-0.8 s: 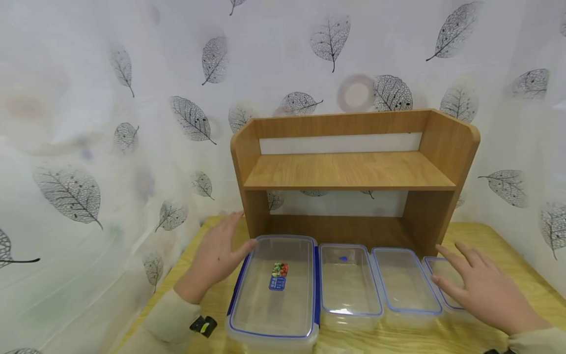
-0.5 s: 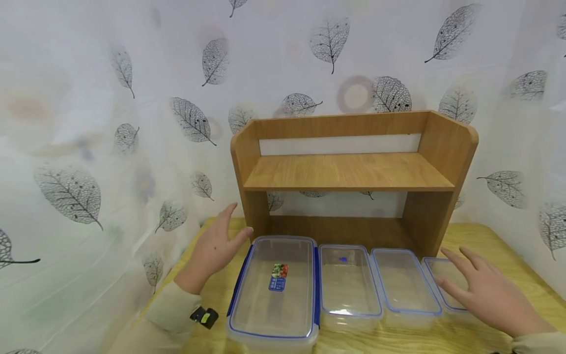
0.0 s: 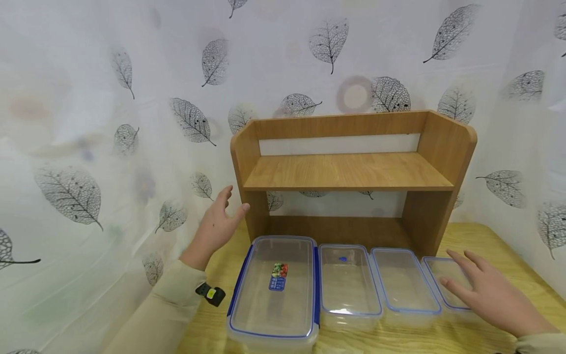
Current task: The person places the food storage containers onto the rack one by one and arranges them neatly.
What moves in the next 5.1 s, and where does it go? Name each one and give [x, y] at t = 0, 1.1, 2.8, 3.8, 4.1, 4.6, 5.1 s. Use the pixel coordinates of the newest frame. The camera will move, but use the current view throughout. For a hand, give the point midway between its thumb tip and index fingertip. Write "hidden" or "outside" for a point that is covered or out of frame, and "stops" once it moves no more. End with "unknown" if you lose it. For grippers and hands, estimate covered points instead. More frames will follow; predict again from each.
left hand: [239, 194] [242, 172] [245, 176] stops
right hand: [446, 265] [464, 267] unknown

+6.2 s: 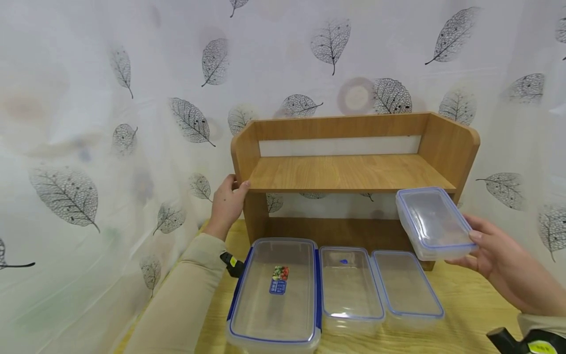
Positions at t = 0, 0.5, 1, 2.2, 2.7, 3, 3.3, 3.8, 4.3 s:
small clear food container with blue-rimmed lid: [435, 223] [432, 210] [426, 190] [411, 174] [411, 173] [411, 173] [411, 173] [409, 172] [405, 168]
right hand: [462, 225] [458, 211] [450, 191] [436, 166] [446, 167] [444, 173] [425, 189] [416, 196] [413, 192]

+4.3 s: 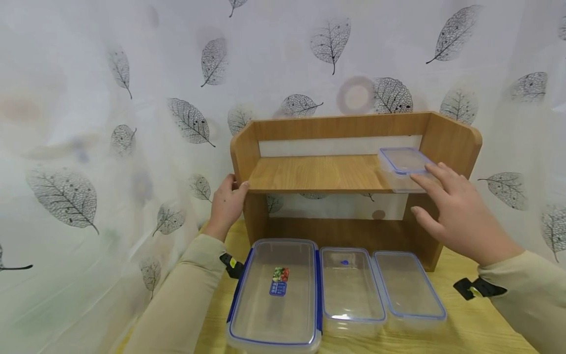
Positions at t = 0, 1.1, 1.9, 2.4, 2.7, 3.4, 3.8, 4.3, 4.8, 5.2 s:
right hand: [414, 193] [408, 185] [405, 184] [413, 192] [419, 205] [425, 238] [437, 261] [433, 281] [429, 292] [430, 291]

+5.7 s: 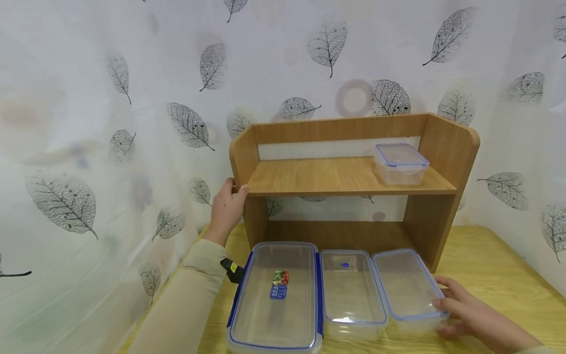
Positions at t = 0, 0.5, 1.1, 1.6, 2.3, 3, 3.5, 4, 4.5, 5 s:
medium clear food container with blue-rimmed lid: [409, 291] [409, 278] [407, 260] [389, 236] [360, 209] [344, 197] [332, 189] [327, 180] [324, 176] [323, 173]

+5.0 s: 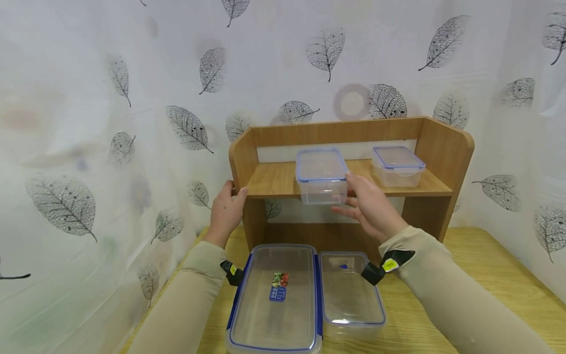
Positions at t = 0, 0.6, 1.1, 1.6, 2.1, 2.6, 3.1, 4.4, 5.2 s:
medium clear food container with blue-rimmed lid: [322, 175] [321, 176] [321, 176] [322, 176] [320, 173] [318, 171] [315, 168] [311, 165] [311, 165]
right hand: [343, 176] [350, 176] [341, 189] [332, 200] [330, 197] [327, 194] [323, 190] [318, 187] [347, 210]

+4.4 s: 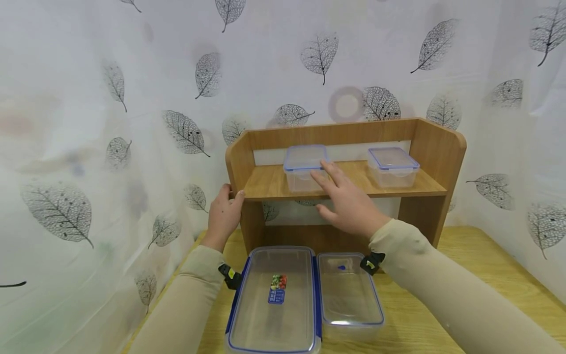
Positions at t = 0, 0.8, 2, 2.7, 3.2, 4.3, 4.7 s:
clear food container with blue vent on lid: [349, 294] [349, 294] [349, 294] [350, 293] [352, 293] [380, 274] [386, 271]
right hand: [314, 189] [343, 211] [374, 273] [370, 282] [374, 280] [402, 266] [407, 264]

